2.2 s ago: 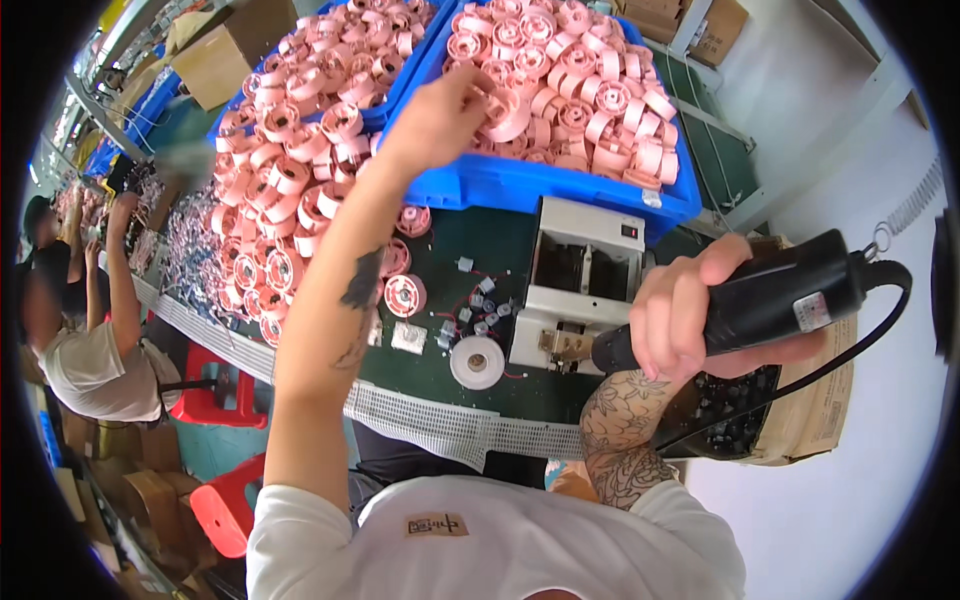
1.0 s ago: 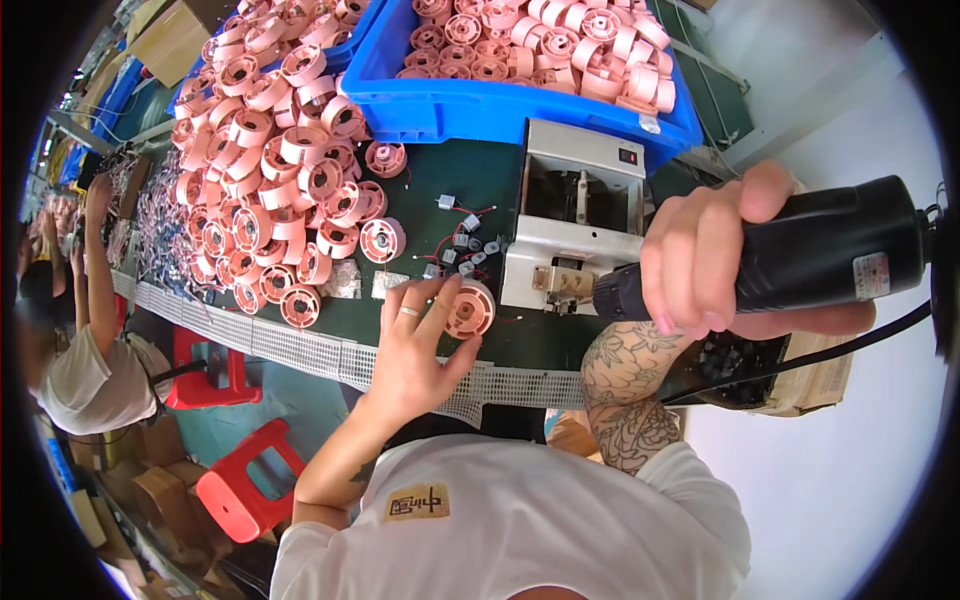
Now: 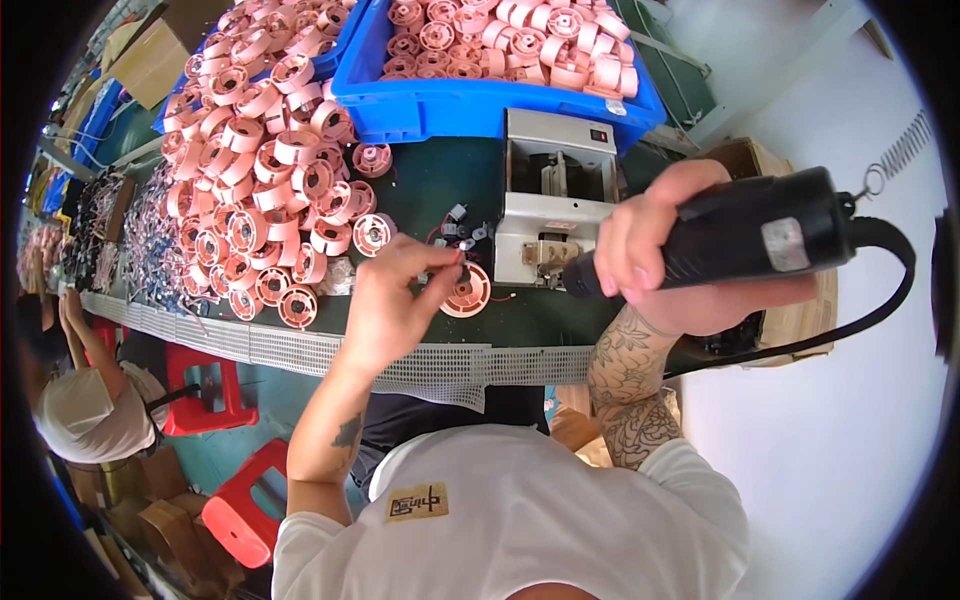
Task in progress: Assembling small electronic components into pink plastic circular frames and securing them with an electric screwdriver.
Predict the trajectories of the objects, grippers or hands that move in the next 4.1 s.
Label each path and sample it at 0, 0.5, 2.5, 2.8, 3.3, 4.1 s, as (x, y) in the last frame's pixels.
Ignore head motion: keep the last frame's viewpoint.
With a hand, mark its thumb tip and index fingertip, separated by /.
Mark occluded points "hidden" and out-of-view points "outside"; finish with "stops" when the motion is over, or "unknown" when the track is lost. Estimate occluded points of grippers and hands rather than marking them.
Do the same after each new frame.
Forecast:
black electric screwdriver: (713, 235) (658, 254) (638, 276) (575, 261) (566, 261) (643, 259)
small wired electronic component: (459, 268) (459, 288) (464, 288) (466, 289) (466, 290) (453, 285)
left hand: (451, 271)/(453, 253) (455, 288)/(452, 267) (465, 286)/(466, 261) (467, 286)/(468, 263) (467, 287)/(468, 262) (460, 313)/(426, 246)
right hand: (815, 315)/(664, 182) (740, 324)/(626, 196) (752, 346)/(606, 217) (695, 332)/(528, 202) (691, 334)/(521, 210) (754, 315)/(598, 194)

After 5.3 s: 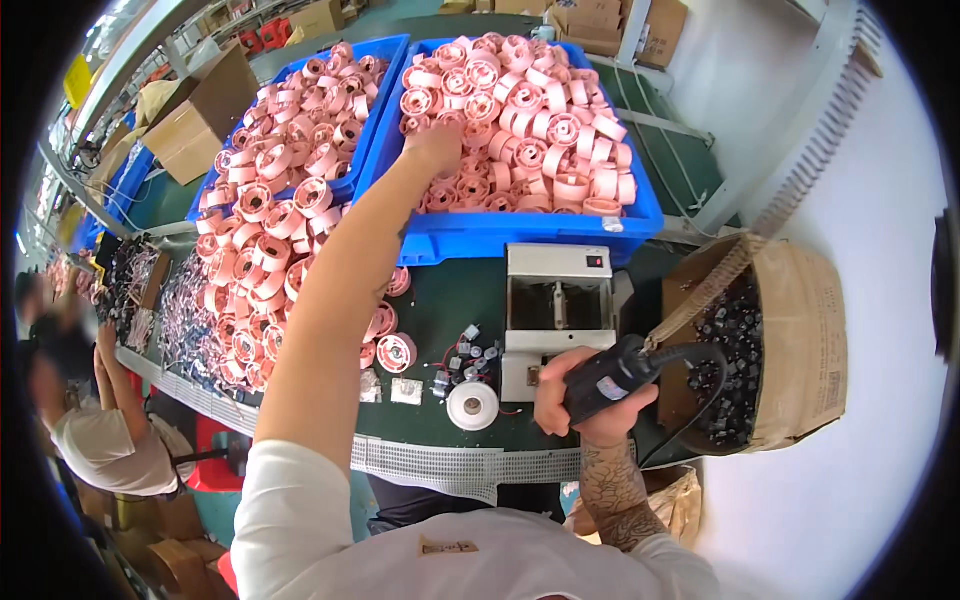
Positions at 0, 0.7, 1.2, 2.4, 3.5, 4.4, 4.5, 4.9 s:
black electric screwdriver: (603, 382) (623, 395) (643, 400) (649, 381) (628, 410) (551, 404) (549, 403) (524, 422)
small wired electronic component: hidden hidden hidden (453, 294) (473, 402) stops
left hand: (444, 159)/(449, 135) (468, 418)/(486, 380) (472, 332)/(452, 321) (458, 304)/(449, 290) (465, 417)/(481, 406) (470, 400)/(476, 377) stops
right hand: (671, 392)/(540, 374) (699, 410)/(557, 389) (716, 415)/(581, 385) (723, 435)/(630, 319) (693, 455)/(584, 358) (642, 454)/(503, 356) (643, 453)/(502, 357) (584, 484)/(476, 382)

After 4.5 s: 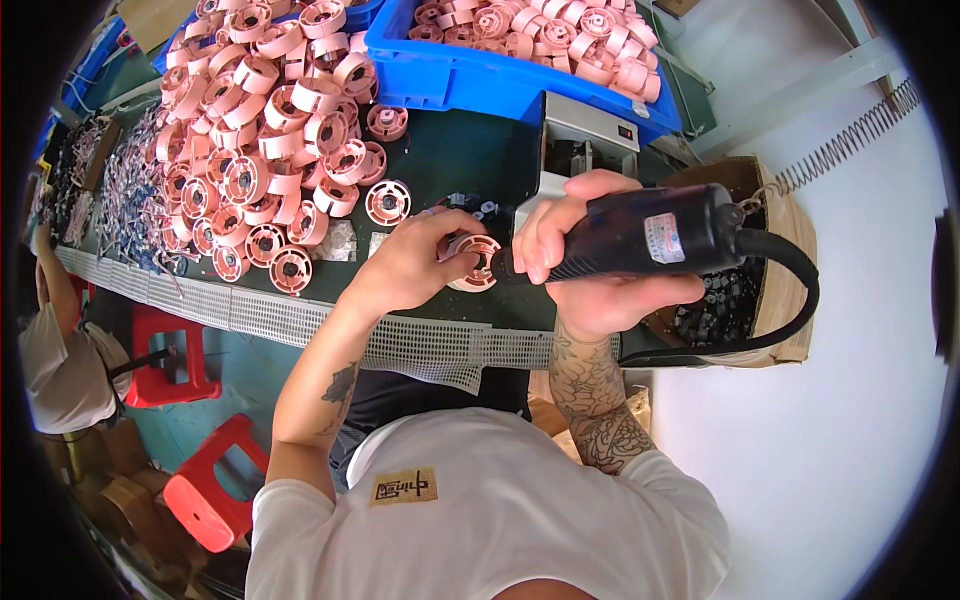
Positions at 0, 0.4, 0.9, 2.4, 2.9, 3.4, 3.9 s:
black electric screwdriver: (627, 235) (607, 250) (686, 261) (690, 291) (686, 290) (689, 292) (690, 275)
pink plastic circular frame: hidden hidden hidden (488, 233) (475, 261) stops
left hand: (470, 262)/(479, 235) (472, 261)/(480, 236) (467, 289)/(479, 221) (455, 239)/(487, 211) (459, 222)/(478, 201) (493, 200)/(498, 195) (475, 160)/(471, 159)
right hand: (714, 306)/(580, 176) (676, 327)/(538, 205) (763, 324)/(681, 175) (740, 342)/(650, 233) (739, 344)/(642, 231) (743, 344)/(649, 228) (745, 332)/(645, 213)

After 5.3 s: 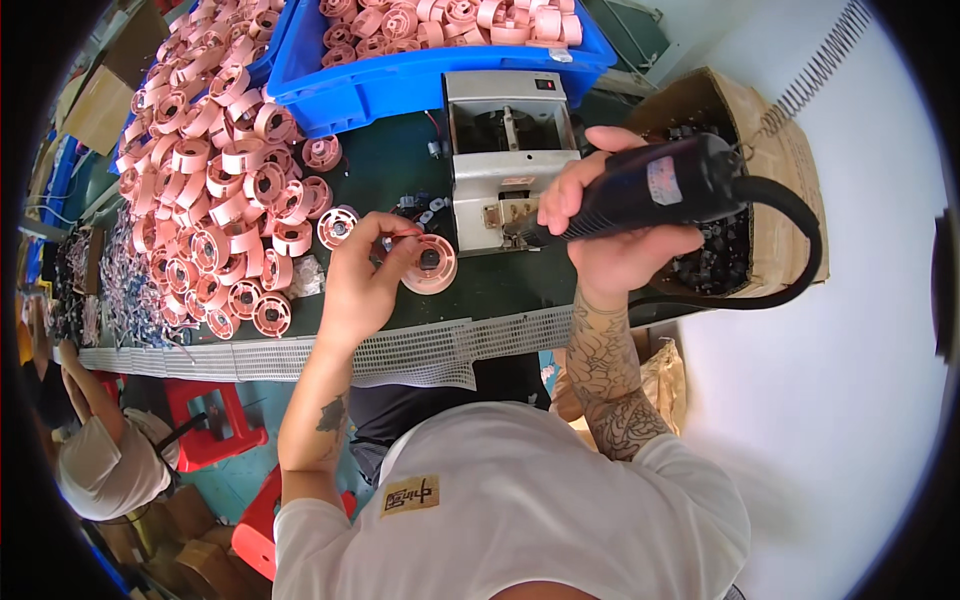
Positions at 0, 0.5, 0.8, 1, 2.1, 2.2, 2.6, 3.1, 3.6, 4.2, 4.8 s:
black electric screwdriver: (638, 192) (611, 198) (565, 202) (539, 197) (616, 178) (609, 181) (602, 182) (583, 182) (602, 187) (616, 203) (631, 225)
pink plastic circular frame: (427, 262) (427, 263) (429, 262) (432, 262) (423, 256) (353, 173) outside hidden hidden hidden hidden
pink plastic circular frame: hidden hidden hidden hidden hidden hidden hidden hidden (408, 180) (427, 263) (427, 263)
small wired electronic component: (435, 148) (435, 148) (435, 148) (435, 148) (435, 148) (435, 148) (435, 148) (435, 148) (435, 148) (435, 148) (427, 198)
left hand: (412, 243)/(411, 234) (430, 278)/(401, 201) (430, 256)/(428, 233) (432, 255)/(432, 233) (422, 277)/(386, 186) (357, 190)/(313, 115) outside (405, 24)/(414, 9) (420, 180)/(404, 144) (429, 316)/(390, 248) (424, 154)/(424, 136)
right hand: (716, 255)/(593, 127) (702, 256)/(554, 142) (687, 272)/(483, 136) (662, 258)/(461, 137) (715, 212)/(571, 110) (702, 213)/(568, 123) (683, 214)/(549, 136) (653, 210)/(523, 147) (690, 214)/(556, 135) (711, 241)/(570, 146) (719, 269)/(589, 168)

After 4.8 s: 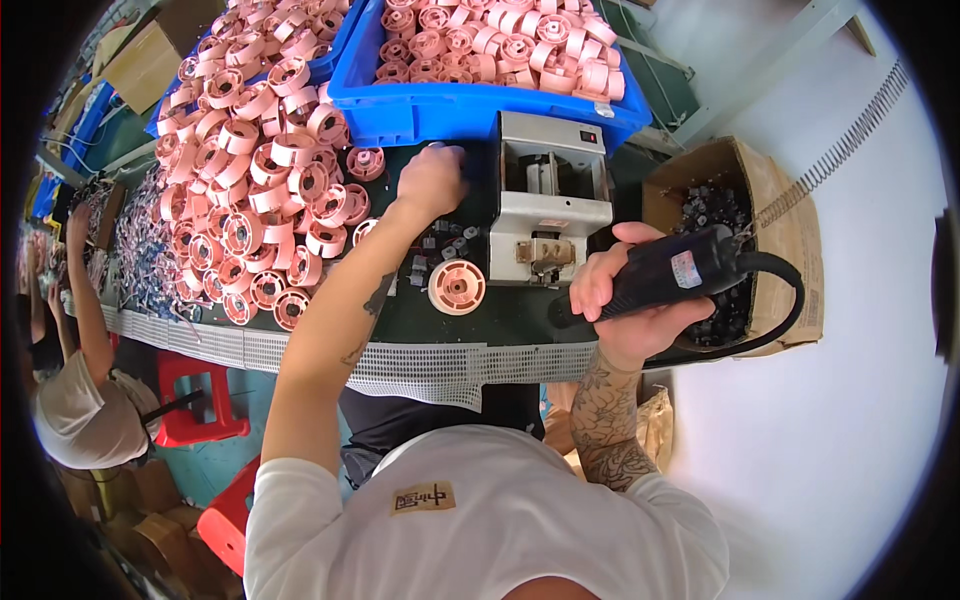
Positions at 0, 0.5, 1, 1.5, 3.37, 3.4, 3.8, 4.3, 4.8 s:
black electric screwdriver: (653, 274) (660, 242) (648, 247) (635, 254) (621, 234) (619, 234) (607, 240) (634, 238) (632, 253)
pink plastic circular frame: hidden hidden hidden hidden hidden hidden hidden (475, 256) (461, 285)
small wired electronic component: (466, 225) (455, 274) (457, 285) hidden hidden hidden hidden hidden hidden
left hand: (461, 182)/(462, 164) (466, 294)/(461, 261) (436, 290)/(450, 275) (460, 270)/(468, 247) outside outside (433, 47)/(432, 38) (474, 280)/(479, 238) (434, 234)/(461, 210)
right hand: (723, 319)/(622, 220) (728, 302)/(636, 176) (698, 300)/(613, 192) (713, 312)/(571, 185) (682, 262)/(584, 193) (681, 263)/(582, 194) (668, 267)/(563, 203) (698, 270)/(590, 191) (701, 290)/(586, 206)

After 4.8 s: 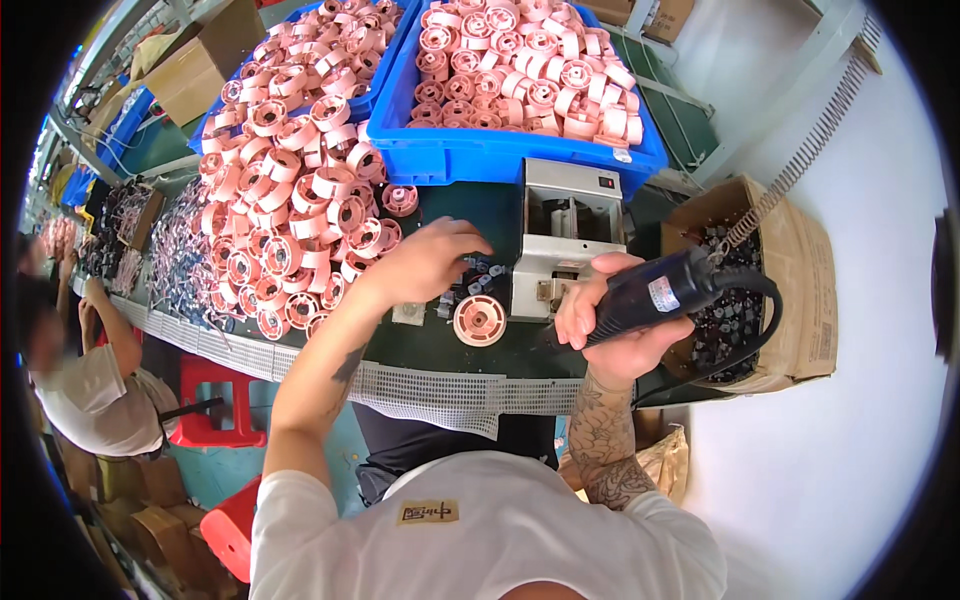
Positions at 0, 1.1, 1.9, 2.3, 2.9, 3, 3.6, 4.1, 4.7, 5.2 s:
black electric screwdriver: (642, 298) (681, 294) (664, 294) (665, 307) (635, 290) (630, 289) (583, 278) (578, 279) (661, 284) (646, 278)
pink plastic circular frame: (478, 319) (478, 319) (478, 319) (478, 319) (487, 321) (487, 321) (487, 320) (489, 323) (495, 324) (318, 63)
small wired electronic component: hidden (480, 290) (477, 290) (489, 321) (487, 320) (488, 320) (487, 320) (489, 323) hidden hidden
left hand: (464, 272)/(490, 251) (493, 298)/(479, 284) (483, 313)/(482, 275) (511, 330)/(505, 311) (485, 314)/(463, 302) (488, 315)/(468, 304) (489, 318)/(475, 301) (491, 320)/(478, 302) (500, 348)/(499, 306) (342, 63)/(329, 44)
right hand: (705, 334)/(602, 254) (745, 341)/(660, 239) (716, 346)/(634, 244) (729, 359)/(633, 250) (710, 350)/(591, 225) (707, 350)/(588, 224) (652, 333)/(520, 238) (640, 330)/(517, 241) (733, 325)/(640, 219) (695, 307)/(610, 237)

